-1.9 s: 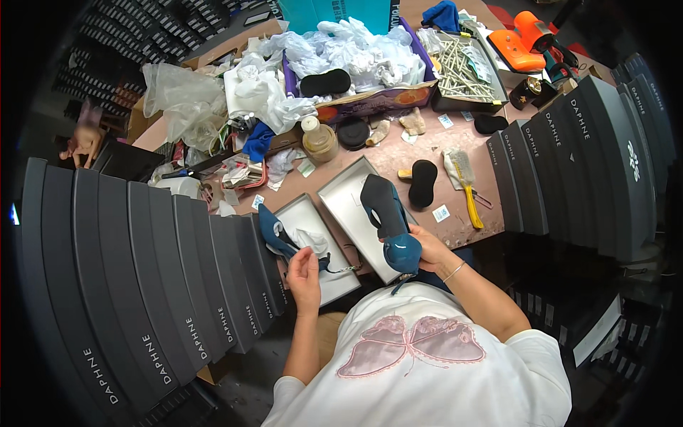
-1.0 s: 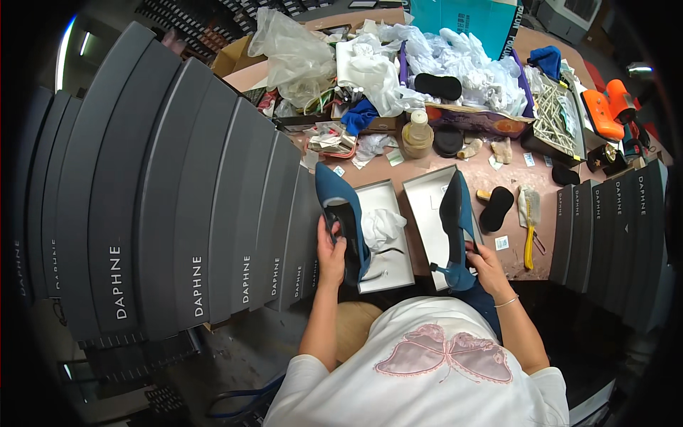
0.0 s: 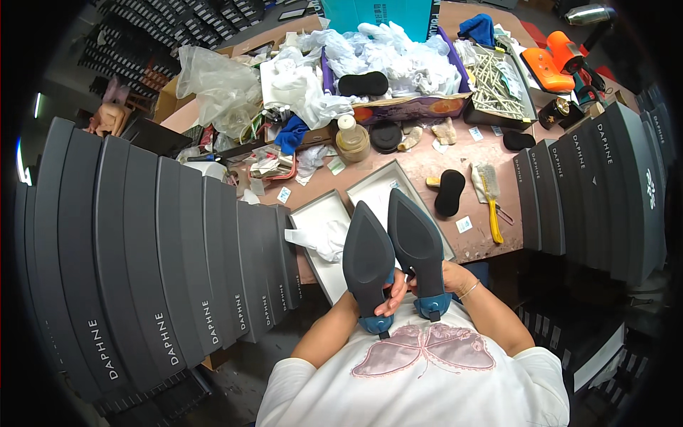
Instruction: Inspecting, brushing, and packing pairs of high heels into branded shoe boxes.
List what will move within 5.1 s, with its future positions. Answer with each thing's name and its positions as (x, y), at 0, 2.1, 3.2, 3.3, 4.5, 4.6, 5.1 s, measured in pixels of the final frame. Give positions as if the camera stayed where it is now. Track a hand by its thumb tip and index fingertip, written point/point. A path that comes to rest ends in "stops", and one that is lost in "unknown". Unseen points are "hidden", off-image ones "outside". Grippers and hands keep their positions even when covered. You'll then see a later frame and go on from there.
teal high-heeled shoe: (418, 251) (512, 197) stops
teal high-heeled shoe: (369, 265) (380, 261) (411, 262) (411, 262) (411, 262) (411, 262) (408, 241)
white shoe dust bag: (320, 240) (320, 240) (379, 217) (379, 218) (310, 222) (305, 224) (329, 240)
left hand: (385, 284)/(393, 294) (358, 254)/(386, 247) (309, 234)/(316, 226) (324, 243)/(323, 229) (278, 250)/(277, 242) (285, 251)/(283, 241) (313, 244)/(309, 244)
right hand: (419, 281)/(409, 277) (404, 265)/(399, 225) (390, 224)/(387, 230) (388, 227)/(386, 233) (401, 216)/(400, 197) (411, 251)/(410, 216) (438, 278)/(424, 258)

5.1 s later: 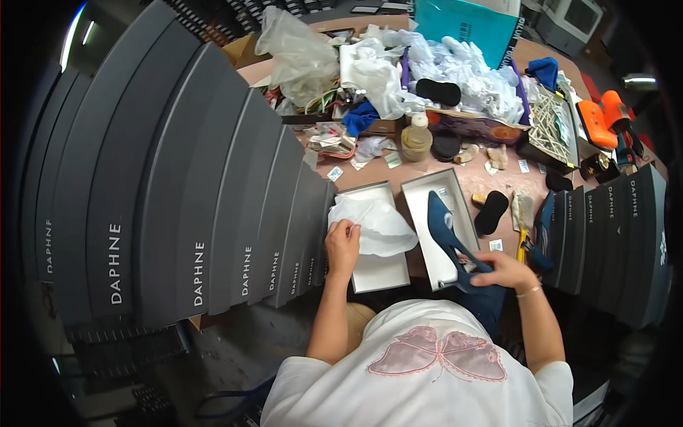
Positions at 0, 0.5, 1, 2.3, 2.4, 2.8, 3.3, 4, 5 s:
teal high-heeled shoe: (452, 243) (433, 249) (435, 216) (425, 212) (425, 213) (428, 235) stops
white shoe dust bag: (374, 226) (394, 207) (425, 203) (435, 204) (433, 203) (460, 220) stops
white shoe dust bag: (380, 85) (380, 85) (380, 85) (380, 85) (380, 85) (381, 88) (430, 182) (427, 214) (438, 218)
left hand: (357, 226)/(353, 225) (385, 215)/(383, 210) (446, 264)/(452, 252) (438, 222)/(423, 210) (442, 230)/(434, 221) (375, 86)/(358, 81) (383, 176)/(384, 166) (386, 204)/(387, 194) (401, 220)/(408, 205)
right hand: (471, 284)/(460, 264) (472, 250)/(440, 250) (467, 248)/(448, 234) (442, 245)/(454, 213) (443, 242)/(455, 214) (459, 261)/(458, 244) (447, 202)/(452, 179) (528, 266)/(545, 259) (532, 251)/(539, 248)

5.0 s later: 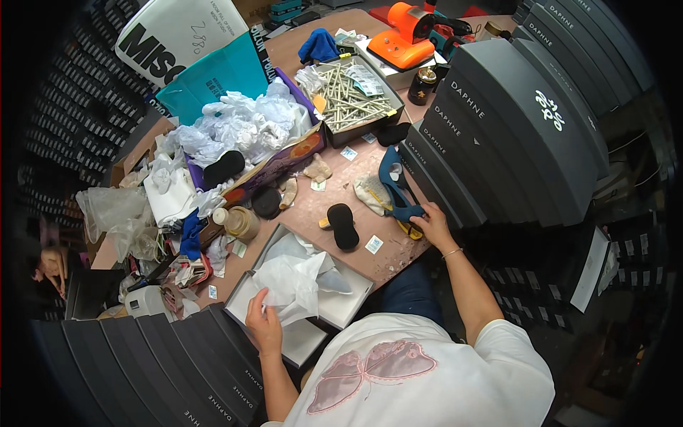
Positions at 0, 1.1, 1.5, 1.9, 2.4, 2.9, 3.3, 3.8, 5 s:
teal high-heeled shoe: (397, 188) (299, 286) (302, 283) (303, 284) (300, 284) (301, 284) (299, 284) (290, 287) (299, 288)
white shoe dust bag: (290, 284) (275, 317) stops
left hand: (269, 304)/(264, 289) (344, 323)/(344, 317) (337, 320)/(347, 317) (338, 321)/(345, 318) (337, 323)/(334, 321) (331, 321)/(339, 319) (334, 323)/(330, 322) (322, 318)/(318, 321) (320, 333)/(318, 329)
right hand: (411, 219)/(417, 210) (335, 313)/(333, 307) (342, 312)/(349, 315) (346, 315)/(349, 321) (346, 315)/(349, 309) (345, 318)/(347, 314) (343, 315)/(347, 312) (330, 314)/(334, 313) (340, 313)/(349, 321)

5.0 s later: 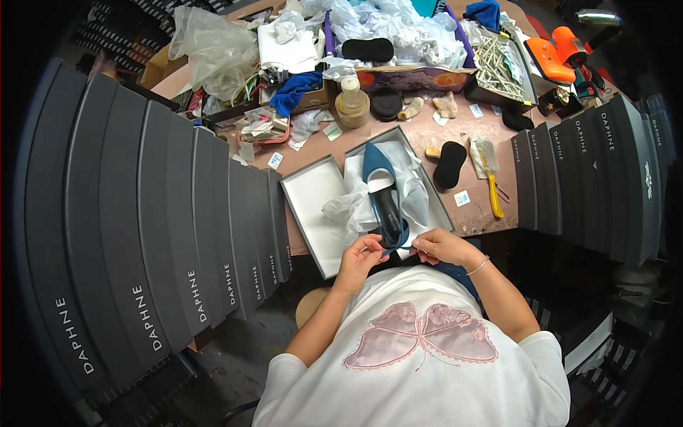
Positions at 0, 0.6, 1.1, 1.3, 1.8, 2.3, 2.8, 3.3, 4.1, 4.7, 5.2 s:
teal high-heeled shoe: (384, 196) (387, 195) (385, 195) (384, 196) (386, 192) (478, 215) (425, 202) (425, 176) (410, 175) (501, 214) (434, 178)
teal high-heeled shoe: hidden hidden hidden hidden hidden hidden hidden hidden hidden (396, 184) (389, 115)
white shoe dust bag: (410, 179) (410, 179) (410, 179) (410, 179) (410, 179) (410, 179) hidden hidden hidden (392, 180) (387, 117)
white shoe dust bag: (351, 208) (351, 208) (351, 208) (351, 208) (351, 208) (368, 153) (377, 165) (413, 165) (412, 175) (497, 214) (434, 177)
left hand: (380, 252)/(380, 247) (369, 238)/(387, 246) (378, 243)/(382, 241) (380, 240)/(384, 239) (325, 223)/(318, 204) (331, 139)/(333, 130) (354, 174)/(352, 156) (437, 231)/(454, 208) (392, 205)/(398, 194) (397, 178)/(408, 169) (377, 120)/(377, 107)
right hand: (413, 241)/(413, 254) (413, 247)/(412, 255) (446, 232)/(439, 224) (421, 206)/(411, 197) (391, 247)/(392, 209) (531, 244)/(500, 236) (476, 200)/(454, 199) (464, 210)/(448, 192) (413, 248)/(408, 210) (500, 246)/(487, 226) (434, 224)/(430, 202)

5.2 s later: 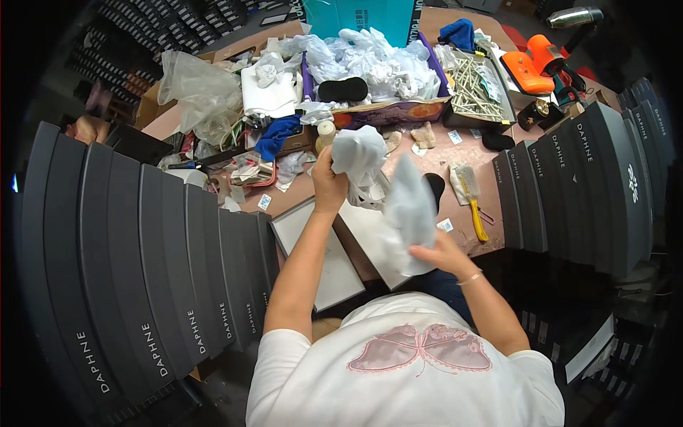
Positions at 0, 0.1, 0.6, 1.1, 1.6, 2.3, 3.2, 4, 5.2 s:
teal high-heeled shoe: (410, 213) (380, 240) (380, 255) (368, 251) hidden hidden hidden hidden hidden
teal high-heeled shoe: (360, 160) (381, 160) (385, 218) (385, 225) hidden hidden hidden hidden hidden
white shoe dust bag: (360, 160) (381, 160) (385, 218) (385, 225) hidden hidden hidden hidden hidden
white shoe dust bag: (410, 213) (380, 240) (380, 255) (368, 251) hidden hidden hidden hidden hidden
grey shoe box lid: (318, 256) (318, 256) (318, 256) (312, 258) (368, 229) (620, 139) hidden hidden hidden
grey shoe box base: (382, 232) (382, 232) (382, 232) (383, 243) (367, 241) (626, 175) hidden hidden hidden
grey shoe box lid: hidden hidden hidden (42, 252) (42, 252) (42, 252) (42, 252) (42, 252) (354, 297)
grey shoe box base: hidden hidden hidden (71, 262) (71, 262) (71, 262) (71, 262) (71, 262) (334, 321)
left hand: (353, 163)/(351, 150) (358, 166)/(359, 153) (373, 226)/(370, 213) (326, 295)/(334, 290) (351, 248)/(349, 242) (546, 215)/(553, 159) unknown
right hand: (414, 257)/(410, 235) (395, 263)/(394, 241) (402, 264)/(400, 242) (418, 261)/(424, 231) (384, 223)/(396, 219) (564, 357)/(642, 320) unknown

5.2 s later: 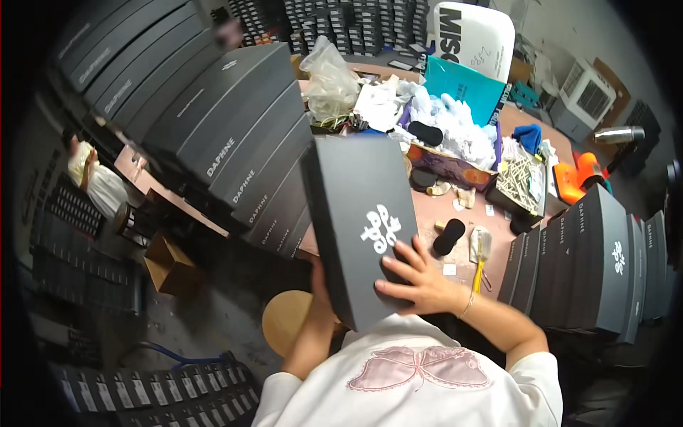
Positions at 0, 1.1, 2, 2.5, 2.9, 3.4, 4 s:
grey shoe box lid: (365, 226) (327, 228) (328, 236) stops
grey shoe box base: (339, 240) (389, 239) stops
black high-heeled shoe: hidden (395, 232) (388, 260) (365, 252) (352, 226) (346, 215) (346, 215)
white paper stuffing wad: hidden hidden (367, 277) (360, 275) (388, 240) stops
thin black shoe strap: hidden hidden (418, 199) (418, 199) (418, 199) (431, 199) (404, 216)
round wooden stool: (292, 322) (292, 322) (292, 322) (292, 322) (292, 322) (292, 322) (299, 334)
left hand: (307, 254)/(347, 235) (337, 236)/(334, 212) (378, 223)/(397, 242) (356, 245)/(363, 246) (346, 234)/(350, 235) (293, 283)/(280, 280) (303, 359)/(310, 355)
right hand: (401, 310)/(378, 282) (390, 247)/(400, 225) (398, 232)/(394, 221) (363, 280)/(361, 263) (390, 236)/(399, 223) (424, 201)/(424, 196) (404, 225)/(404, 205)

